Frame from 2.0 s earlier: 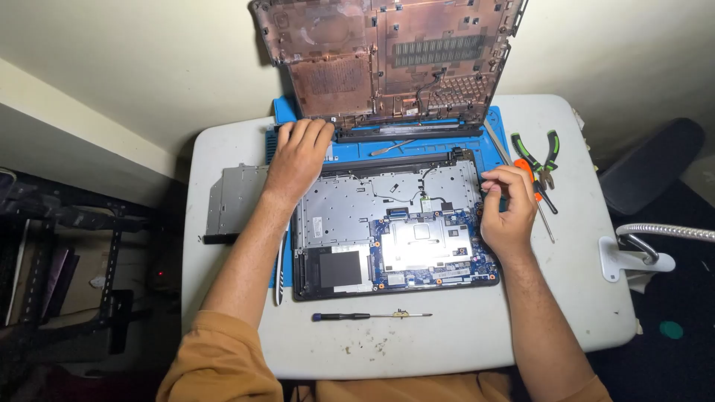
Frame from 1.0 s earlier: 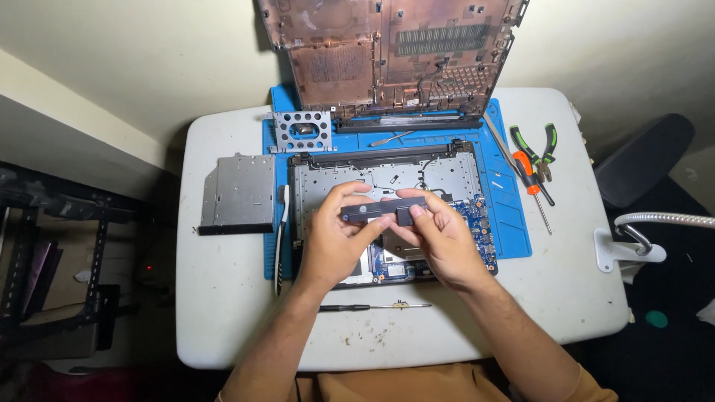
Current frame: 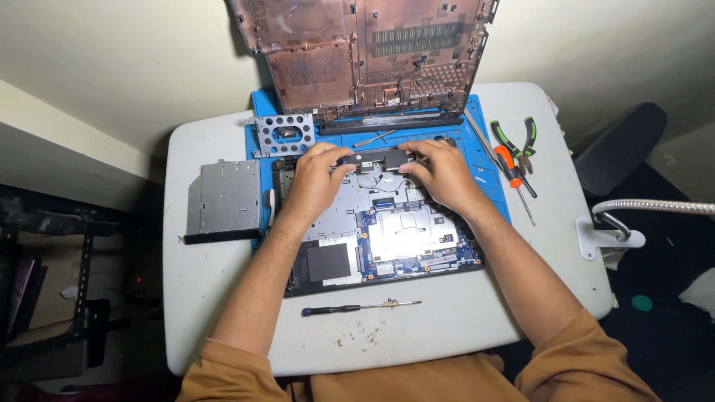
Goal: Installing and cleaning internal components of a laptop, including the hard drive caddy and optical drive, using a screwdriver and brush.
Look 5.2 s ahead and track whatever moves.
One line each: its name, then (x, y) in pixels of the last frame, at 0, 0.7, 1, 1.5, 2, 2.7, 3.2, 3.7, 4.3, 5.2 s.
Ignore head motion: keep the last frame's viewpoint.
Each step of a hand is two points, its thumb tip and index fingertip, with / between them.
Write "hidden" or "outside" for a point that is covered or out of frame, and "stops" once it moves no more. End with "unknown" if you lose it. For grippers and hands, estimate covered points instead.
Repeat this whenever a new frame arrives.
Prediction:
left hand: (350, 165)/(350, 151) (337, 170)/(344, 160) (341, 164)/(347, 157) (340, 162)/(347, 157) (349, 164)/(358, 160) (371, 191)/(369, 181) (356, 198)/(358, 192) (372, 191)/(375, 192) (363, 195)/(366, 191) (357, 206)/(365, 197)
right hand: (400, 164)/(400, 144) (397, 172)/(401, 153) (397, 174)/(399, 155) (396, 174)/(398, 154) (398, 175)/(399, 154) (393, 176)/(391, 165) (390, 183)/(388, 173) (391, 180)/(391, 172) (398, 190)/(388, 182) (403, 191)/(393, 184)

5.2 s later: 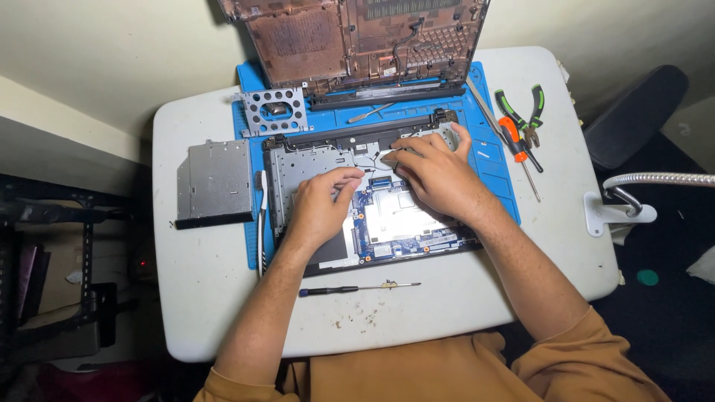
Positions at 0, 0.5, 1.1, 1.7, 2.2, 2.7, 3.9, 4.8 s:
left hand: (353, 187)/(362, 177) (367, 200)/(368, 195) (354, 186)/(362, 186) (359, 186)/(369, 187) (370, 190)/(373, 185) (364, 184)/(372, 180) (362, 192)/(367, 186) (361, 192)/(366, 186)
right hand: (401, 170)/(391, 162) (391, 189)/(388, 184) (390, 181)/(389, 171) (389, 184)/(388, 172) (387, 186)/(386, 174) (383, 188)/(381, 182) (378, 193)/(375, 184) (377, 193)/(374, 187)

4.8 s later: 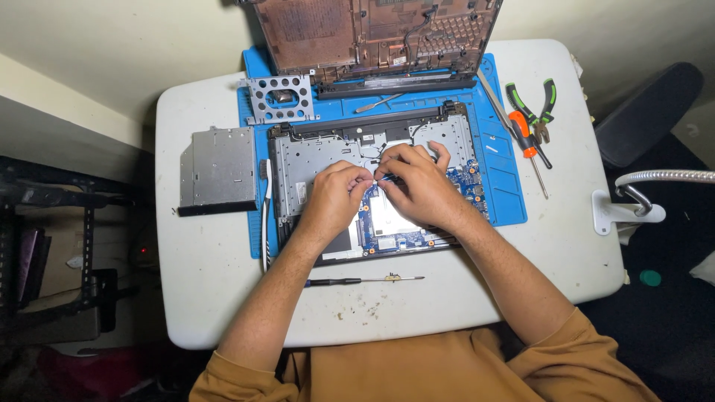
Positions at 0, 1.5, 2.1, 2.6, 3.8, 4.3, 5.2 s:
left hand: (366, 183)/(372, 177) (367, 182)/(373, 177) (371, 183)/(373, 179) (369, 168)/(368, 156) (353, 165)/(357, 155) (356, 171)/(363, 158) (353, 183)/(367, 170)
right hand: (383, 184)/(379, 179) (384, 186)/(381, 179) (401, 167)/(394, 159) (411, 172)/(392, 158) (424, 161)/(412, 149) (432, 162)/(419, 152) (427, 164)/(415, 155)

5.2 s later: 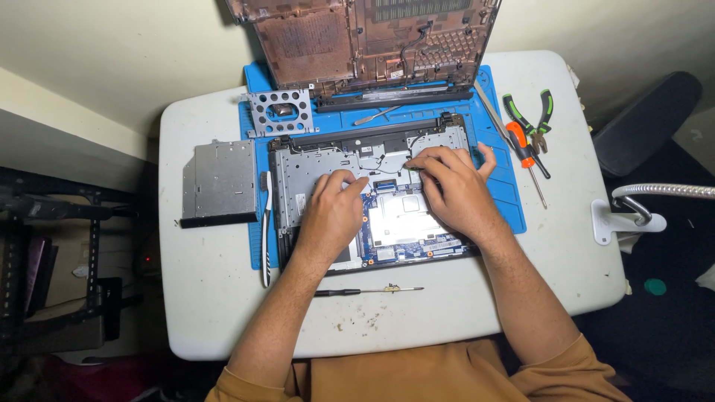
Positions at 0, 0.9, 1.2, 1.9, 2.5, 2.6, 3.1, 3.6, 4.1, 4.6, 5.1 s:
silver optical drive: (220, 183) (220, 183) (220, 183) (220, 183) (220, 183) (220, 183) (222, 182) (207, 183) (368, 184) (400, 177) (403, 172)
black and white toothbrush: (266, 227) (266, 227) (266, 227) (266, 227) (266, 227) (266, 227) (266, 227) (266, 227) (266, 227) (248, 218) (332, 232)
left hand: (351, 195)/(365, 181) (353, 192)/(367, 177) (347, 194)/(352, 188) (280, 217)/(290, 213) (252, 215)/(227, 209) (235, 213)/(202, 207) (251, 206)/(180, 202) (174, 210)/(173, 204) (292, 248)/(316, 245) (247, 242)/(246, 225) (320, 244)/(321, 244)
right hand: (425, 176)/(412, 167) (422, 176)/(411, 168) (422, 172)/(416, 160) (450, 154)/(434, 163) (457, 166)/(447, 149) (451, 160)/(446, 146) (423, 163)/(427, 141) (390, 196)/(392, 164) (382, 190)/(366, 175) (428, 182)/(408, 162) (430, 181)/(415, 162)

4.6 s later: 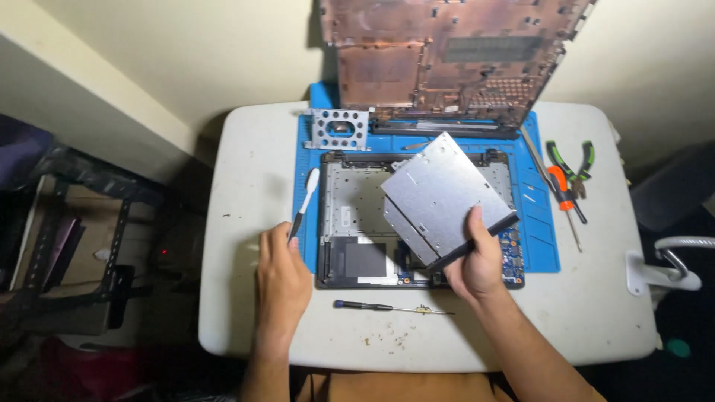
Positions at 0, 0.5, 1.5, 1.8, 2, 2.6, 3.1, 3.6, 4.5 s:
silver optical drive: (447, 201) (449, 197) (443, 231) (441, 237) (441, 248) (464, 233) (445, 245) (454, 202) (486, 195)
black and white toothbrush: (297, 221) (376, 245) (355, 243) (335, 240) (353, 258) (372, 245) (367, 241) (430, 280) (415, 285)
left hand: (292, 244)/(293, 228) (363, 254)/(363, 255) (337, 256)/(338, 256) (321, 256)/(315, 260) (339, 267)/(335, 271) (358, 258)/(358, 261) (357, 254)/(355, 259) (415, 292)/(407, 298) (400, 297)/(393, 299)
right hand: (476, 209)/(454, 188) (476, 209)/(459, 189) (439, 254)/(436, 242) (439, 262)/(429, 256) (436, 272)/(428, 270) (488, 240)/(490, 214) (468, 246)/(464, 221) (541, 218)/(485, 170) (544, 218)/(518, 177)

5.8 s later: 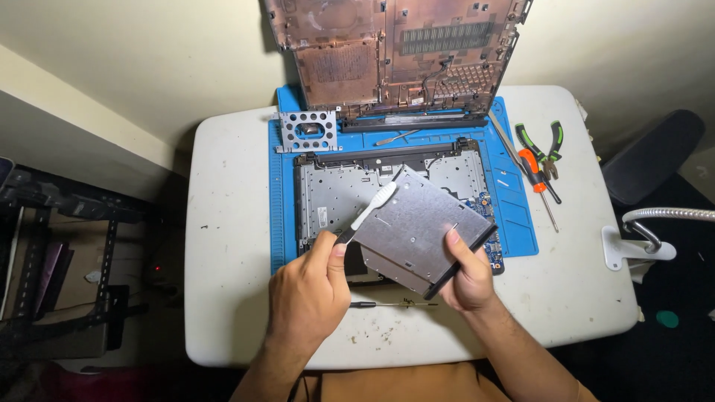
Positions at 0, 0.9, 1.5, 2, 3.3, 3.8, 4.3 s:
silver optical drive: (421, 230) (424, 243) (464, 193) (443, 203) (458, 244) (438, 256) (465, 225)
black and white toothbrush: (347, 234) (347, 253) (359, 262) (384, 265) (376, 257) (369, 239) (368, 249)
left hand: (337, 250)/(330, 259) (335, 268)/(333, 277) (347, 275)/(343, 281) (372, 269)/(361, 280) (360, 265)/(348, 275) (356, 249)/(350, 258) (354, 260)/(345, 269)
right hand: (450, 233)/(437, 212) (449, 243)/(438, 216) (493, 202)/(482, 177) (473, 208)/(456, 189) (479, 228)/(460, 210) (457, 240)/(436, 221) (490, 216)/(475, 192)

